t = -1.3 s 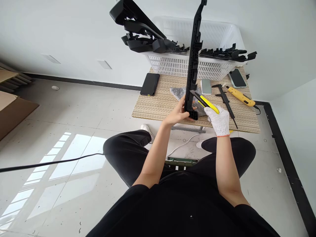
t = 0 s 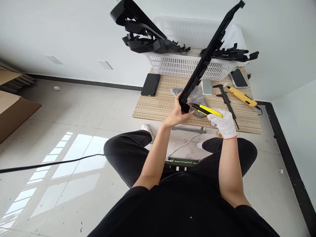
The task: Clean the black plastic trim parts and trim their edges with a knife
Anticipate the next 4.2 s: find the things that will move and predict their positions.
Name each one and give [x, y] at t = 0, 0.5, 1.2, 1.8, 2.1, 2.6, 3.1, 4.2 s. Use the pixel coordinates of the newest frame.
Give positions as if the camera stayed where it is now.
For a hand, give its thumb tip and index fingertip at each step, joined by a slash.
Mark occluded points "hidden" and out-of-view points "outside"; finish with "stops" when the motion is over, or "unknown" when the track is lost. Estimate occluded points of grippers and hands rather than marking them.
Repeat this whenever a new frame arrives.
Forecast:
long black plastic trim part: [206, 61] [205, 61] [200, 60] [198, 61] stops
yellow and black utility knife: [206, 109] [206, 111] [208, 112] [210, 111] [208, 113] [212, 109] [212, 111] [211, 113]
left hand: [194, 113]/[184, 91] [196, 116]/[192, 97] [199, 116]/[193, 105] stops

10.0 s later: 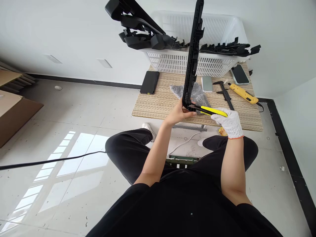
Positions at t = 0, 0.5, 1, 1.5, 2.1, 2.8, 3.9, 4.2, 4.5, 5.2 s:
long black plastic trim part: [193, 58] [192, 58] [192, 58] [191, 62] [190, 68] [191, 68] [191, 70] [190, 71] [191, 71] [191, 69]
yellow and black utility knife: [209, 111] [211, 109] [213, 107] [208, 107] [202, 106] [200, 107] [202, 104] [204, 103] stops
left hand: [198, 113]/[193, 101] [197, 113]/[193, 100] [198, 113]/[193, 101] [192, 101]/[193, 104] [185, 100]/[190, 109] [185, 100]/[187, 111] [185, 101]/[189, 109] [186, 102]/[186, 110] [185, 105]/[186, 111] [185, 105]/[188, 110]

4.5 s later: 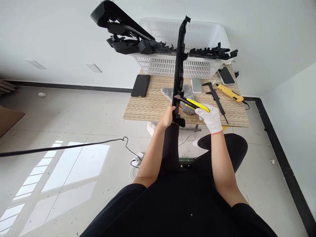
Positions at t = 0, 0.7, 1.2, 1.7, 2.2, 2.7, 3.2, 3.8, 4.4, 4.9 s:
long black plastic trim part: [179, 73] [178, 71] [178, 72] [179, 71] [178, 72] [178, 72] [179, 73] [180, 75] [178, 78] [177, 93]
left hand: [176, 106]/[177, 112] [176, 106]/[178, 110] [175, 107]/[179, 111] [176, 107]/[179, 111] [176, 107]/[178, 112] [176, 107]/[177, 113] [176, 107]/[179, 112] [177, 108]/[184, 110] [180, 89]/[182, 98] [172, 98]/[177, 102]
right hand: [194, 110]/[194, 107] [195, 109]/[196, 107] [196, 109]/[196, 106] [195, 110]/[196, 107] [193, 111]/[195, 107] [194, 111]/[194, 107] [195, 110]/[196, 108] [195, 110]/[196, 108] [200, 107]/[201, 109] [194, 109]/[195, 108]

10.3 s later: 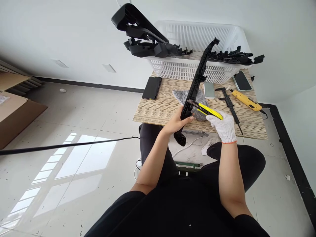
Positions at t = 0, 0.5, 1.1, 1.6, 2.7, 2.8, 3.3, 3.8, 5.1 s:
long black plastic trim part: [194, 90] [193, 89] [193, 90] [192, 89] [192, 90] [192, 90] [189, 95] [185, 100] [186, 101]
yellow and black utility knife: [207, 110] [208, 109] [204, 113] [203, 114] [209, 109] [205, 113] [212, 108] [209, 110] [203, 115]
left hand: [194, 117]/[192, 111] [194, 117]/[192, 111] [194, 117]/[192, 112] [194, 116]/[192, 112] [193, 116]/[192, 113] [193, 116]/[192, 113] [188, 108]/[189, 112] [187, 106]/[191, 110] [190, 120]/[184, 104]

